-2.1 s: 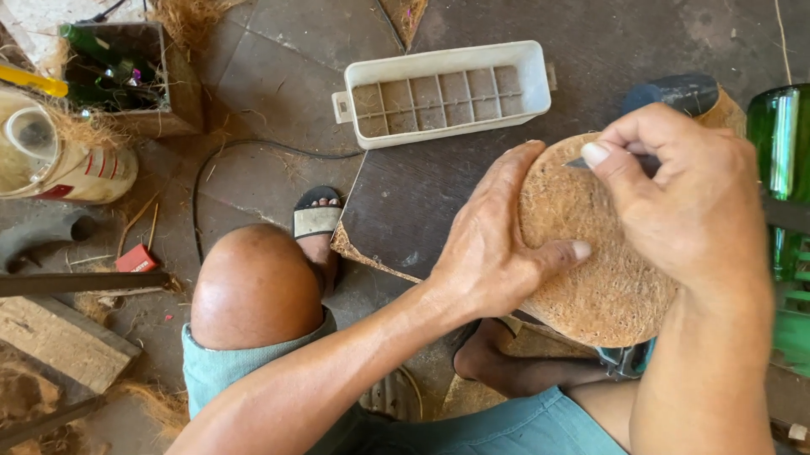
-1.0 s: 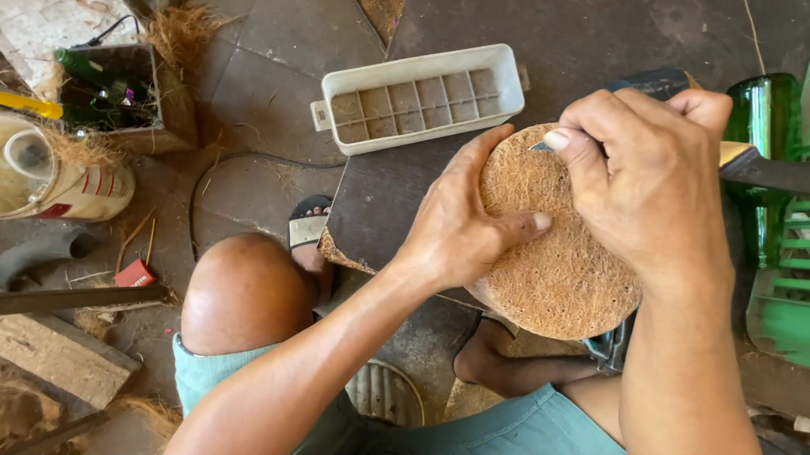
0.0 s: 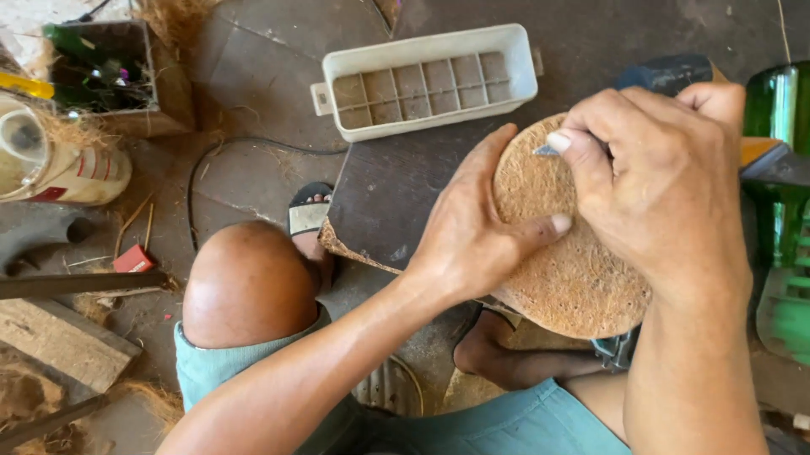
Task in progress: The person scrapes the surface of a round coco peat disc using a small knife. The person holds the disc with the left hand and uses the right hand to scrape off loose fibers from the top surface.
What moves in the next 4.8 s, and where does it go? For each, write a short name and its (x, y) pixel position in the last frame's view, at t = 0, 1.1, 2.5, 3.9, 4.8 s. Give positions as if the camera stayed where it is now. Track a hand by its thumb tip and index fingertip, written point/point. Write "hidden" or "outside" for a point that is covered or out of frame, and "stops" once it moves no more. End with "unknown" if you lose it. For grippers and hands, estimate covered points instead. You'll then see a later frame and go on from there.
round coco peat disc: (580, 227) (581, 230) (587, 231) (605, 240) (607, 246)
knife with black handle: (732, 154) (706, 154) (690, 173) outside (794, 206)
left hand: (563, 222)/(507, 125) (570, 217)/(516, 128) (569, 228)/(515, 133) (596, 233)/(561, 128) (594, 217)/(568, 131)
right hand: (559, 123)/(577, 144) (542, 134)/(555, 150) (555, 154)/(564, 164) (623, 162)/(637, 174) (661, 126)/(659, 135)

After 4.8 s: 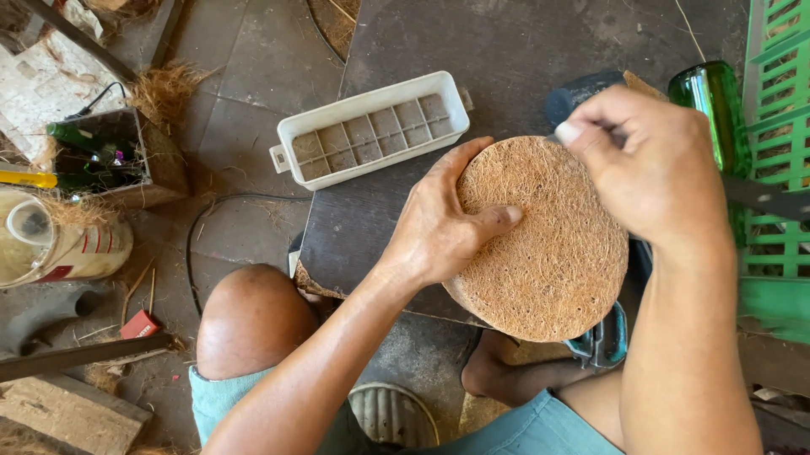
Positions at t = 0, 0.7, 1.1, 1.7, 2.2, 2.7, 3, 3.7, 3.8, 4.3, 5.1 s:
round coco peat disc: (538, 239) (536, 236) (536, 235) (520, 235) (514, 231) stops
knife with black handle: (690, 179) (694, 166) (705, 205) (688, 147) (625, 140) (605, 160) (621, 147) (614, 150) (607, 147) (614, 157) (603, 160)
left hand: (516, 214)/(491, 142) (517, 213)/(495, 140) (513, 240)/(442, 165) (498, 239)/(441, 162) (490, 235)/(454, 156) (498, 235)/(447, 156) (491, 237)/(453, 155) (494, 246)/(419, 160) (498, 256)/(424, 167) (496, 251)/(445, 165) (418, 191)/(448, 164)
right hand: (567, 127)/(567, 135) (560, 126)/(564, 137) (594, 129)/(592, 143) (534, 140)/(545, 153) (493, 149)/(512, 162) (490, 160)/(502, 173) (498, 151)/(514, 160) (480, 164)/(492, 174) (477, 164)/(488, 179) (488, 159)/(508, 169) (487, 189)/(497, 193)

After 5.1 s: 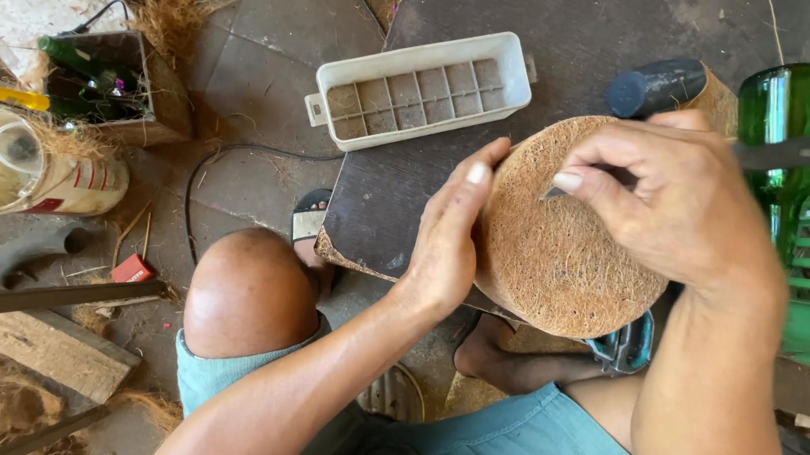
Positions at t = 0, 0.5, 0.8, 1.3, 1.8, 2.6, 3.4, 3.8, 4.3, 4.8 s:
round coco peat disc: (575, 227) (574, 221) (575, 222) (582, 222) (570, 210) (576, 216) (578, 215) stops
knife with black handle: (702, 162) (704, 154) (689, 156) (769, 164) (762, 167) (698, 173) (718, 174) (717, 170) (767, 167) (781, 179)
left hand: (481, 170)/(508, 142) (474, 171)/(491, 138) (477, 173)/(494, 139) (547, 265)/(479, 173) (535, 250)/(471, 148) (540, 344)/(481, 156) (550, 331)/(484, 161) (549, 333)/(484, 160) (542, 251)/(501, 135) (542, 163)/(532, 120)
right hand: (552, 176)/(562, 183) (528, 208)/(539, 213) (532, 209)/(551, 217) (664, 124)/(669, 131) (592, 164)/(602, 173) (548, 191)/(564, 203) (547, 225)/(562, 234) (550, 227)/(560, 231) (578, 179)/(586, 187) (600, 172)/(607, 186)

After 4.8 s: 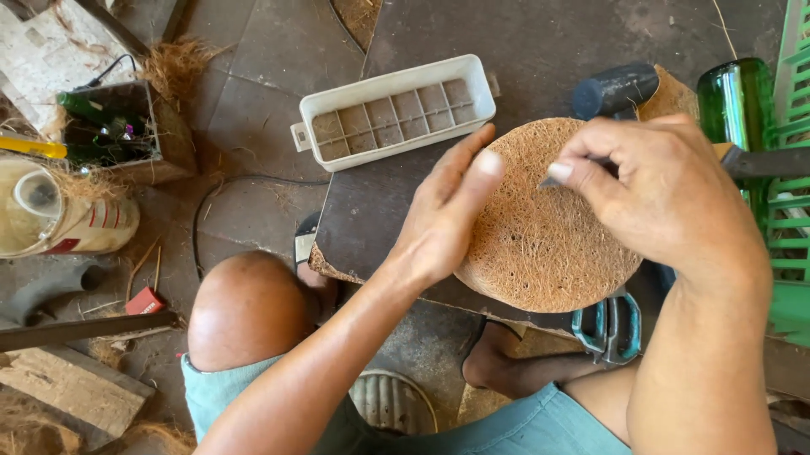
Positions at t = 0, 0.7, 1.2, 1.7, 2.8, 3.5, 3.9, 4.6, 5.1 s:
knife with black handle: (711, 158) (748, 159) (745, 183) (738, 192) (795, 189) (703, 135) (654, 144) (618, 126) (628, 123)
left hand: (493, 161)/(491, 127) (504, 155)/(508, 125) (519, 149)/(514, 124) (510, 137)/(522, 127) (592, 173)/(576, 190) (504, 174)/(509, 194) (518, 276)/(459, 165) (525, 277)/(459, 165) (520, 261)/(462, 163)
right hand: (556, 167)/(564, 180) (581, 159)/(586, 163) (595, 161)/(591, 159) (627, 139)/(603, 108) (601, 151)/(630, 152) (595, 154)/(590, 140) (555, 165)/(554, 159) (532, 166)/(527, 171) (536, 162)/(533, 176)

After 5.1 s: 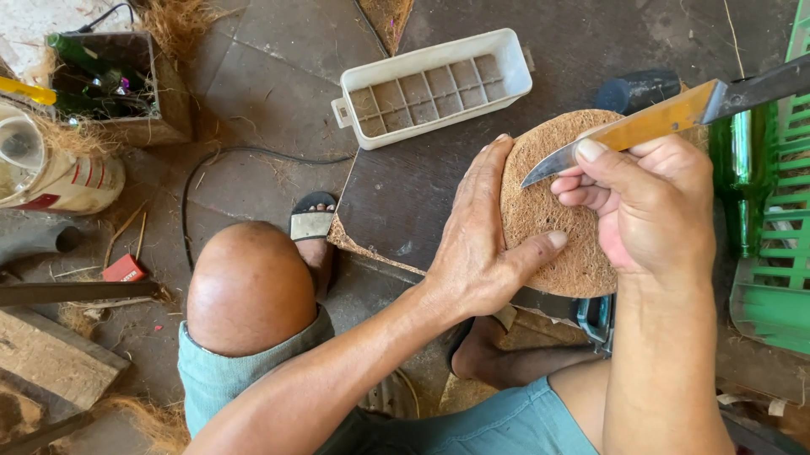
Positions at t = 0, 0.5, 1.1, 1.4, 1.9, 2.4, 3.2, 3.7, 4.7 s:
knife with black handle: (677, 114) (712, 117) (680, 126) (681, 127) (782, 124) (758, 69) (706, 85) (706, 83) (711, 93)
left hand: (557, 240)/(503, 141) (573, 242)/(480, 139) (563, 234)/(497, 143) (563, 233)/(503, 143) (576, 232)/(506, 134) (512, 83)/(559, 102) (566, 195)/(548, 108) (563, 196)/(548, 108) (502, 88)/(552, 108)
right hand: (580, 146)/(572, 160) (605, 144)/(598, 147) (580, 162)/(574, 169) (585, 159)/(579, 166) (690, 143)/(682, 141) (636, 102)/(648, 85) (597, 114)/(603, 135) (607, 113)/(612, 141) (601, 132)/(605, 133)

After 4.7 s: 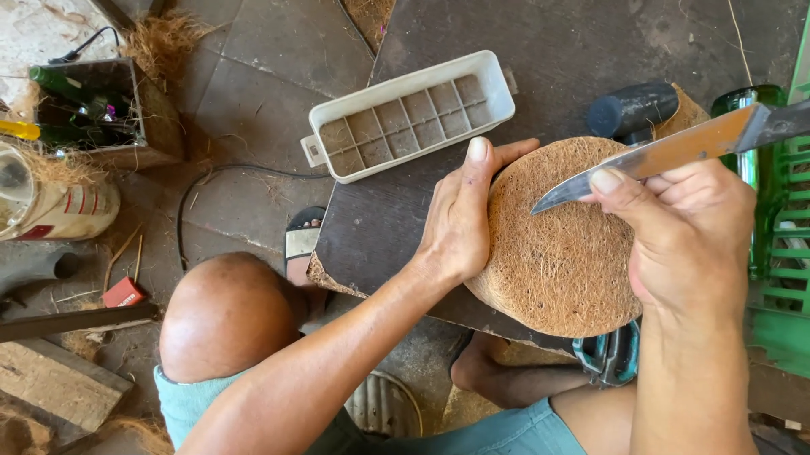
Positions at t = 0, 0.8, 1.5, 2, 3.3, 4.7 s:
round coco peat disc: (563, 238) (568, 242) (570, 244) (582, 249) (578, 271) (569, 271)
knife with black handle: (709, 139) (759, 142) (770, 135) outside (766, 137) (737, 156)
left hand: (477, 143)/(538, 148) (479, 150)/(538, 151) (512, 135)/(554, 134) (514, 139)/(562, 151) (548, 122)/(587, 168) (552, 119)/(598, 171)
right hand: (590, 177)/(595, 175) (634, 153)/(655, 160) (650, 135)/(658, 156) (689, 137)/(713, 137) (663, 156)/(665, 158) (614, 195)/(613, 193)

